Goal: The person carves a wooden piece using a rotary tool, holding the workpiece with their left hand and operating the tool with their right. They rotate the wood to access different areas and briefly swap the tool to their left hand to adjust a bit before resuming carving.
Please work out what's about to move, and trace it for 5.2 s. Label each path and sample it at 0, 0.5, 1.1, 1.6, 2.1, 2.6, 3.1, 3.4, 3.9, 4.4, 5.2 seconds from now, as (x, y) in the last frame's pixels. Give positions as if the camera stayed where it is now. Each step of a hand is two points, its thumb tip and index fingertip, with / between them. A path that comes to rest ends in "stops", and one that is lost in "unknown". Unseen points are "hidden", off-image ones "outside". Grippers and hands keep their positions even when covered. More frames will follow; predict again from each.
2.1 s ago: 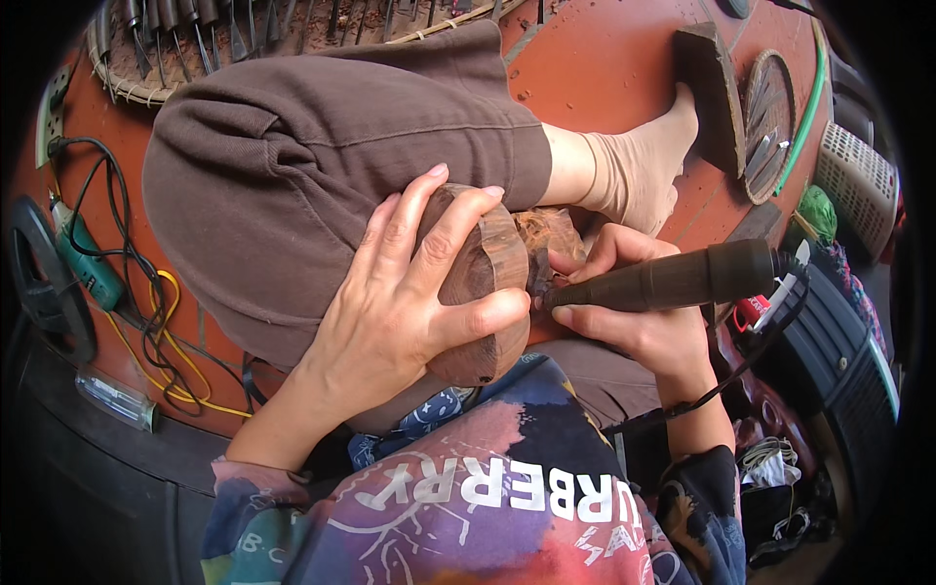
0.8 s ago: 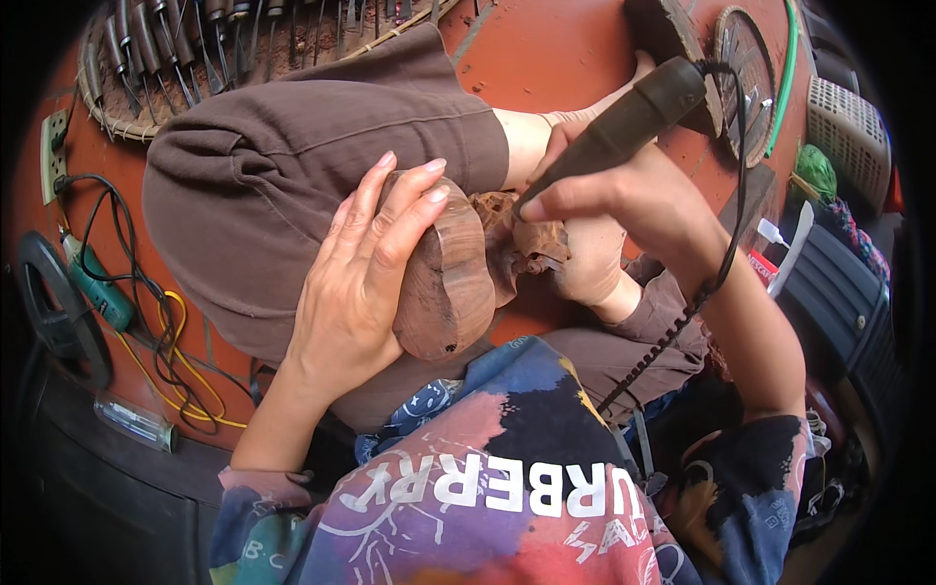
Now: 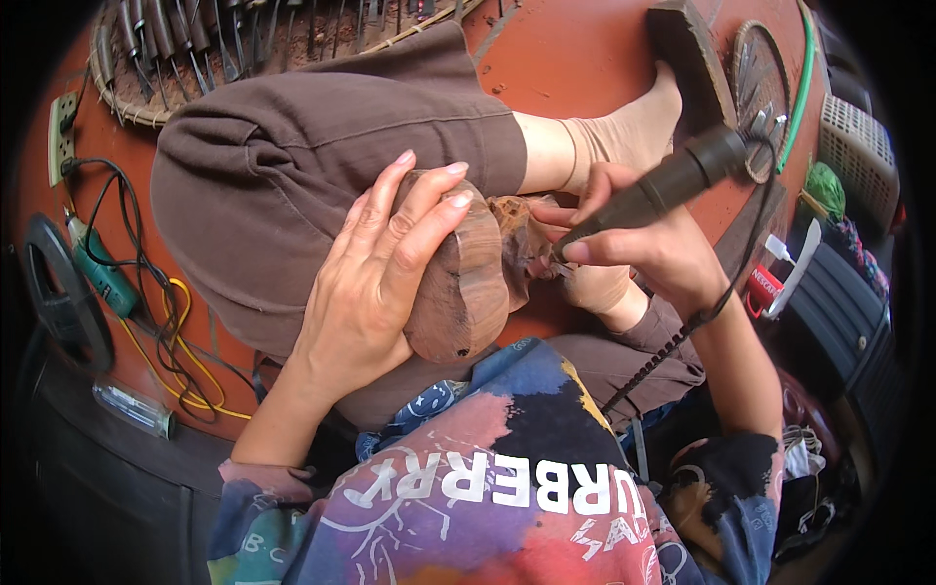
carved wooden figurine with round base: (483, 263) (477, 262) (478, 265) (479, 265) (484, 263) (501, 263) (499, 257) (504, 262) (499, 267) (496, 266) (486, 252)
dark green corded rotary tool: (655, 193) (642, 184) (636, 167) (637, 163) (650, 191) (655, 329) (647, 364) (623, 393) (629, 386) (630, 364) (676, 212)
left hand: (445, 289)/(466, 197) (436, 275)/(470, 194) (427, 272)/(470, 194) (450, 287)/(475, 198) (449, 294)/(480, 215) (444, 309)/(504, 282) (463, 333)/(516, 322) (466, 344)/(521, 339) (457, 340)/(506, 335) (446, 337)/(491, 335) (444, 332)/(471, 184)
right hand: (571, 252)/(587, 226) (545, 235)/(569, 209) (540, 231)/(563, 211) (542, 230)/(569, 206) (548, 244)/(580, 220) (565, 302)/(595, 294) (559, 318)/(589, 309) (548, 328)/(574, 327) (549, 326)/(578, 324) (548, 321)/(578, 315) (601, 233)/(614, 212)

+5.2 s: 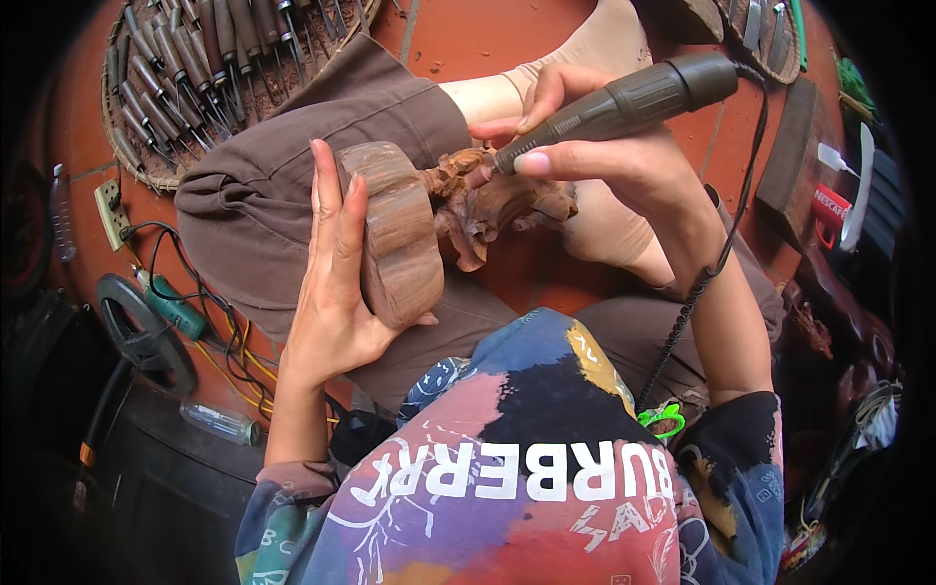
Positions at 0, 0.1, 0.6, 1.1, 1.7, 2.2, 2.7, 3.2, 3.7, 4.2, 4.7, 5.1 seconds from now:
carved wooden figurine with round base: (431, 219) (433, 220) (448, 214) (468, 244) (457, 235) (458, 234) (457, 235) (459, 233) (458, 231) (458, 228) (464, 220) (465, 212)
dark green corded rotary tool: (617, 111) (613, 111) (661, 261) (630, 375) (550, 354) (537, 349) (544, 352) (545, 356) (533, 361) (525, 367) (577, 368) (513, 356)
left hand: (434, 307)/(362, 163) (436, 305)/(360, 165) (425, 303)/(380, 182) (460, 334)/(402, 265) (458, 324)/(409, 272) (456, 327)/(410, 279) (457, 326)/(408, 283) (461, 328)/(410, 283) (460, 333)/(399, 270) (455, 328)/(398, 260) (462, 316)/(365, 188) (473, 318)/(362, 179)
right hand: (527, 164)/(543, 138) (516, 169)/(532, 140) (550, 253)/(578, 218) (562, 364)/(595, 329) (484, 316)/(508, 300) (484, 316)/(495, 290) (486, 325)/(499, 291) (485, 320)/(501, 301) (484, 333)/(496, 313) (483, 336)/(489, 319) (511, 344)/(545, 326) (478, 327)/(486, 308)

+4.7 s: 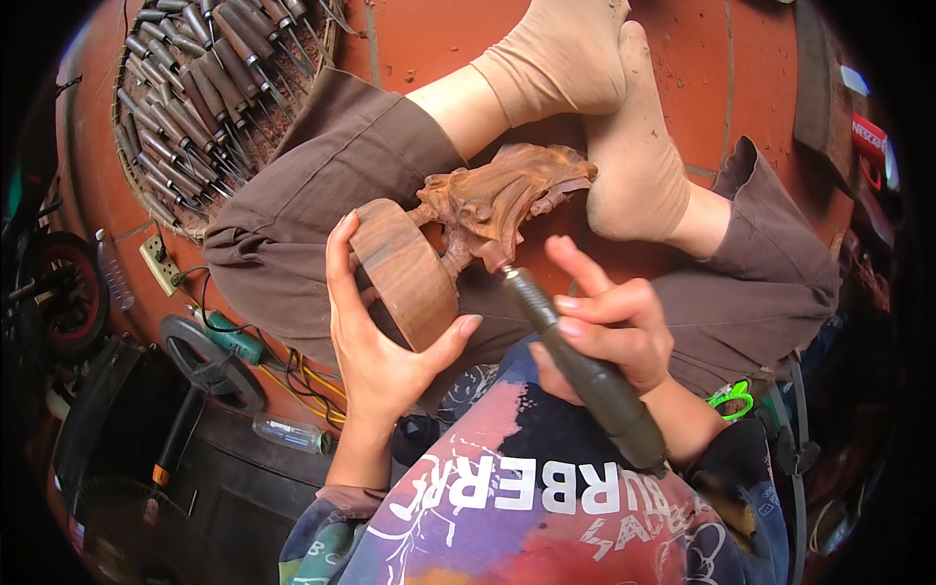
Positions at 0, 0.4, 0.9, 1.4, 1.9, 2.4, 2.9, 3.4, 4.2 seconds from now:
carved wooden figurine with round base: (456, 227) (452, 220) (448, 218) (453, 221) (452, 216) (453, 218) (448, 219) (448, 220) (440, 202)
dark green corded rotary tool: (588, 371) (525, 361) (511, 364) (524, 359) (515, 354) (525, 368) (520, 370) (529, 365) (607, 349)
left hand: (474, 322)/(350, 216) (479, 326)/(348, 207) (481, 343)/(352, 211) (465, 344)/(352, 210) (463, 343)/(355, 208) (464, 336)/(361, 209) (466, 333)/(361, 208) (468, 332)/(363, 207) (455, 278)/(346, 162)
right hand: (520, 349)/(542, 331) (488, 333)/(488, 315) (483, 321)/(478, 296) (484, 323)/(485, 288) (486, 314)/(483, 279) (480, 320)/(492, 294) (485, 317)/(493, 292) (485, 312)/(495, 296) (548, 329)/(581, 299)

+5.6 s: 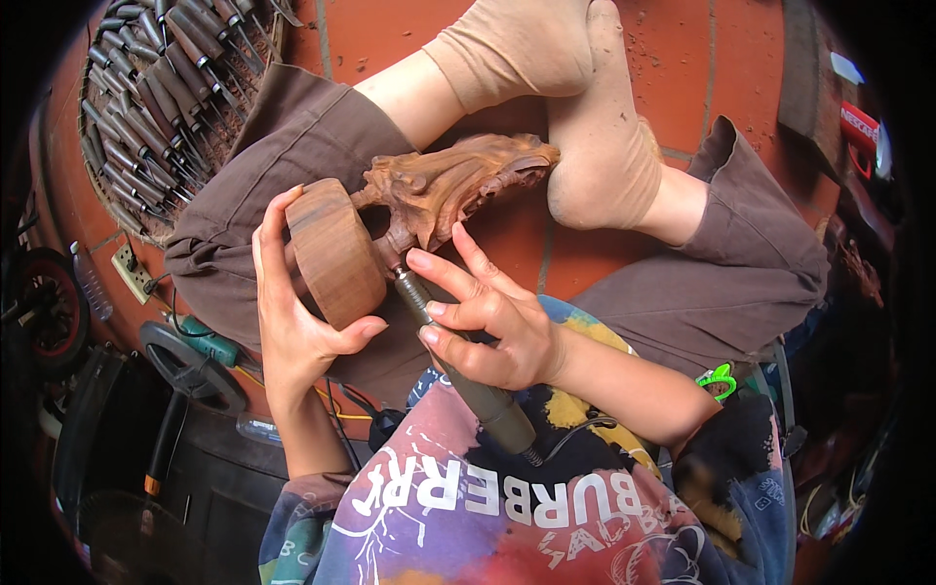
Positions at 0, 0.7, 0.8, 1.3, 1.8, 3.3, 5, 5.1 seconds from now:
carved wooden figurine with round base: (401, 208) (404, 212) (406, 211) (410, 283) (491, 224) (503, 208) (499, 221) (498, 221)
dark green corded rotary tool: (468, 369) (660, 252) (683, 217) (752, 224) (718, 214) (619, 180) (618, 170) (619, 170)
left hand: (395, 325)/(284, 191) (436, 302)/(286, 207) (421, 269)/(280, 214) (339, 268)/(319, 154) (441, 194)/(429, 117) (562, 317)/(455, 228) (544, 330)/(467, 241) (541, 332)/(468, 243)
right hand: (432, 326)/(445, 333) (585, 265)/(629, 214) (620, 222)/(654, 165) (748, 274)/(707, 153) (697, 240)/(684, 184) (547, 193)/(560, 164) (558, 196)/(571, 171) (558, 193)/(572, 168)

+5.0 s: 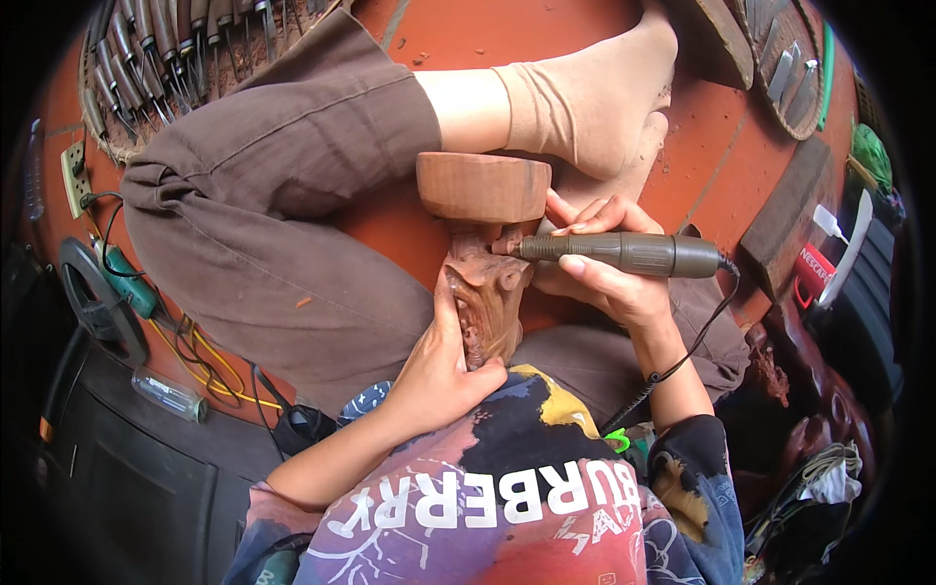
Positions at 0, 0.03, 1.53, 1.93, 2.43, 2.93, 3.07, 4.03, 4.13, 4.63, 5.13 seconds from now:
carved wooden figurine with round base: (484, 252) (483, 251) (462, 261) (469, 261) (461, 264) (440, 272) (435, 276) (451, 274) (463, 254) (478, 209) (429, 161)
dark green corded rotary tool: (620, 252) (621, 252) (603, 291) (612, 274) (623, 268) (609, 278) (615, 268) (624, 276) (626, 267) (684, 323) (645, 270)
left hand: (499, 362)/(446, 260) (495, 363)/(445, 262) (476, 379)/(456, 292) (481, 373)/(457, 284) (472, 378)/(452, 295) (467, 386)/(454, 325) (460, 393)/(453, 331) (481, 374)/(471, 311) (505, 348)/(479, 276) (519, 329)/(510, 281) (488, 246)/(474, 208)
right hand: (560, 254)/(580, 237) (562, 252)/(581, 235) (534, 277)/(559, 255) (543, 276)/(565, 251) (557, 267)/(580, 242) (542, 287)/(565, 256) (555, 285)/(574, 254) (569, 294)/(566, 255) (567, 276)/(572, 248) (629, 320)/(656, 291) (567, 252)/(596, 237)

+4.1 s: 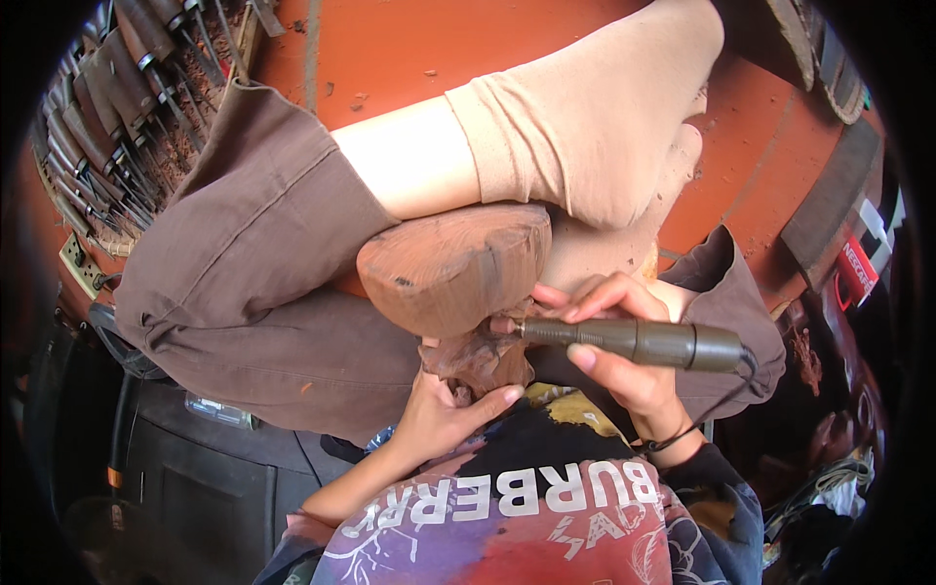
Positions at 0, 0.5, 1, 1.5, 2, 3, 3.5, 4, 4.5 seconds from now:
carved wooden figurine with round base: (464, 300) (464, 274) (406, 216) (415, 212) (414, 213) (412, 200) (421, 199) (458, 178) (435, 180)
dark green corded rotary tool: (632, 341) (676, 432) (643, 371) (660, 306) (654, 277) (629, 307) (617, 289) (641, 241) (634, 258)
left hand: (512, 396)/(483, 321) (519, 390)/(509, 339) (486, 298)/(466, 256) (499, 279)/(481, 245) (498, 279)/(476, 241) (500, 275)/(478, 243) (505, 284)/(484, 246) (506, 265)/(494, 248) (504, 276)/(448, 226)
right hand: (563, 352)/(571, 319) (612, 432)/(651, 398) (551, 358)/(587, 338) (568, 286)/(598, 268) (540, 272)/(569, 249) (517, 288)/(549, 270) (521, 288)/(553, 259) (525, 257)/(539, 217) (551, 266)/(566, 228)

